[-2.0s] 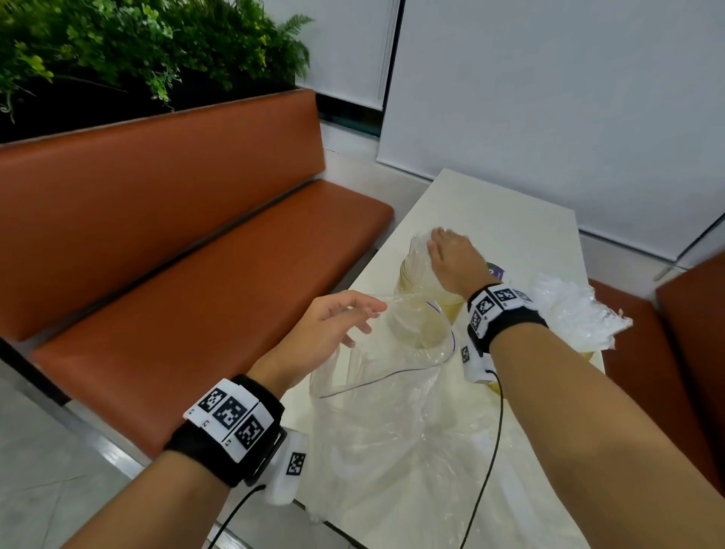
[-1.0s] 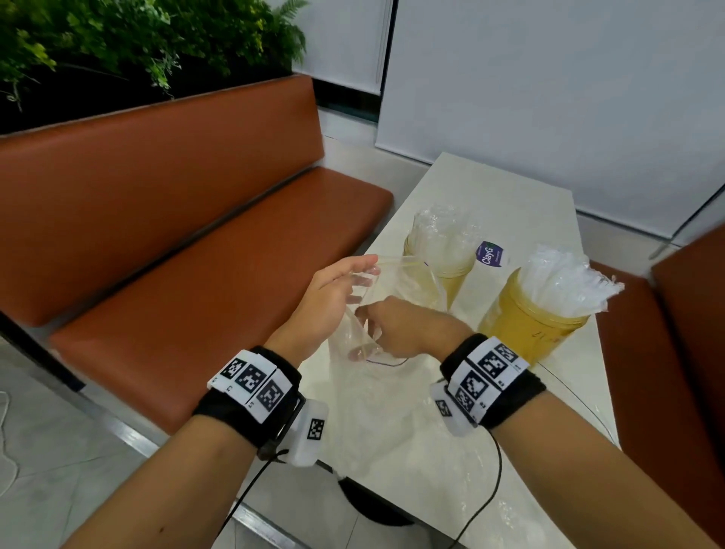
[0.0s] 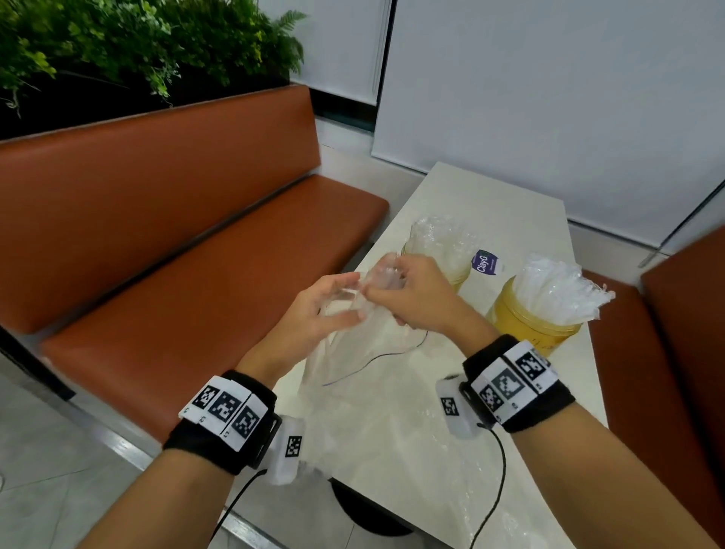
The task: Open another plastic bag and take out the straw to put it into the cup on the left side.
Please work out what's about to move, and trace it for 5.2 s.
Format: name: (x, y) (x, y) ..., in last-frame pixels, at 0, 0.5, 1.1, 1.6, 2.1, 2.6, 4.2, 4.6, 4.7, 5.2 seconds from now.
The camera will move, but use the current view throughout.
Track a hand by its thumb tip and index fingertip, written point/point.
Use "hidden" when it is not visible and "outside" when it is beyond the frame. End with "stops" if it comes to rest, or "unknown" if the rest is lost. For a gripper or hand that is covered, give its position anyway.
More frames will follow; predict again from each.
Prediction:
clear zip bag with white label: (362, 368) (372, 376) (375, 368) (378, 366) (381, 362) (399, 324) (410, 339) (417, 335) (424, 336) (405, 336)
thick bundle of clear wrapped straws: (372, 292) (367, 252) (492, 150) (457, 214) (433, 241) hidden hidden hidden hidden hidden
left hand: (366, 309)/(364, 277) (383, 298)/(379, 293) (382, 301)/(372, 288) (385, 293)/(380, 285) (375, 297)/(384, 279) (372, 300)/(404, 252) (357, 302)/(362, 319) (354, 292)/(357, 303) (368, 299)/(354, 317) (335, 281)/(313, 317)
right hand: (364, 286)/(371, 286) (330, 272)/(353, 264) (474, 140)/(491, 164) (432, 218)/(457, 228) (436, 218)/(438, 224) (450, 215)/(449, 231) unknown

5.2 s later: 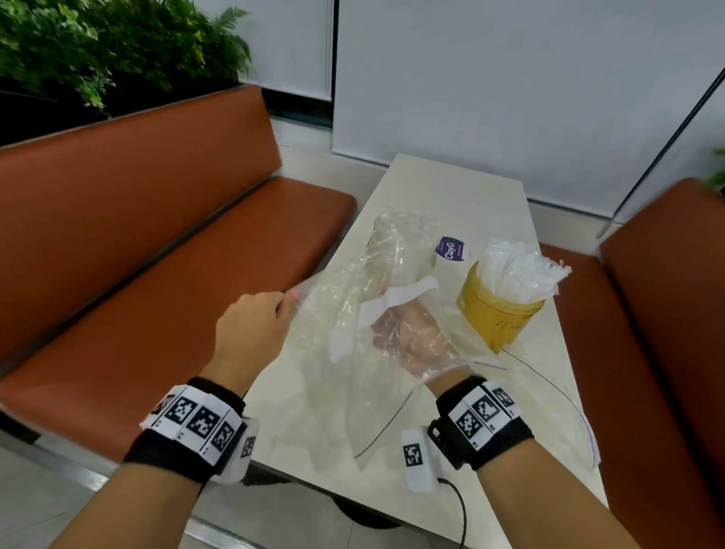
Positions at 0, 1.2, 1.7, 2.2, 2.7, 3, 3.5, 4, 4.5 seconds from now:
clear zip bag with white label: (374, 334) (374, 375) (374, 381) (382, 379) (382, 379) (382, 379) (382, 379) (382, 379) (389, 358)
thin bundle of clear wrapped straws: (391, 311) (482, 211) (437, 158) hidden hidden hidden hidden hidden hidden
left hand: (296, 286)/(277, 326) (297, 351)/(294, 358) (302, 354)/(294, 364) (418, 157)/(419, 133) (431, 206)/(424, 220) (423, 207)/(424, 191) (402, 224)/(403, 207) (349, 249)/(345, 248) (320, 344)/(319, 354)
right hand: (371, 323)/(362, 323) (465, 209)/(454, 226) (415, 170)/(414, 167) (403, 204)/(402, 212) (416, 230)/(414, 222) (443, 223)/(450, 208) (411, 225)/(419, 219) (460, 252)/(473, 267) (449, 346)/(446, 358)

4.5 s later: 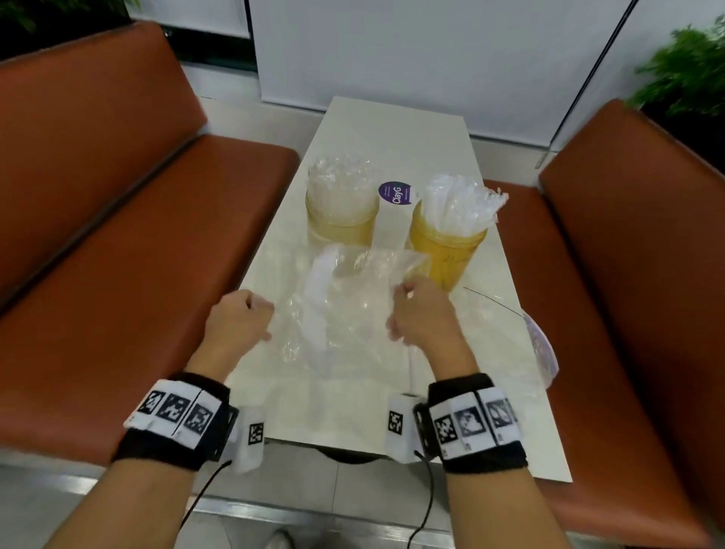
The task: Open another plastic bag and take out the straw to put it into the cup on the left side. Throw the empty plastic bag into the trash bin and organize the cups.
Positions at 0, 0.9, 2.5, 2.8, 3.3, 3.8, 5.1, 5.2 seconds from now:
clear zip bag with white label: (340, 308) (455, 361) (388, 313) (378, 308) (307, 279) hidden hidden hidden
clear empty zip bag: (504, 337) (466, 386) (392, 320) (383, 313) (312, 284) hidden hidden hidden
left hand: (267, 305)/(267, 315) (414, 367)/(414, 360) (351, 303)/(354, 294) (339, 291)/(340, 288) (264, 253)/(289, 240) unknown
right hand: (397, 286)/(395, 299) (504, 343)/(518, 329) (411, 346)/(403, 244) (397, 333)/(403, 300) (410, 318)/(429, 273) unknown

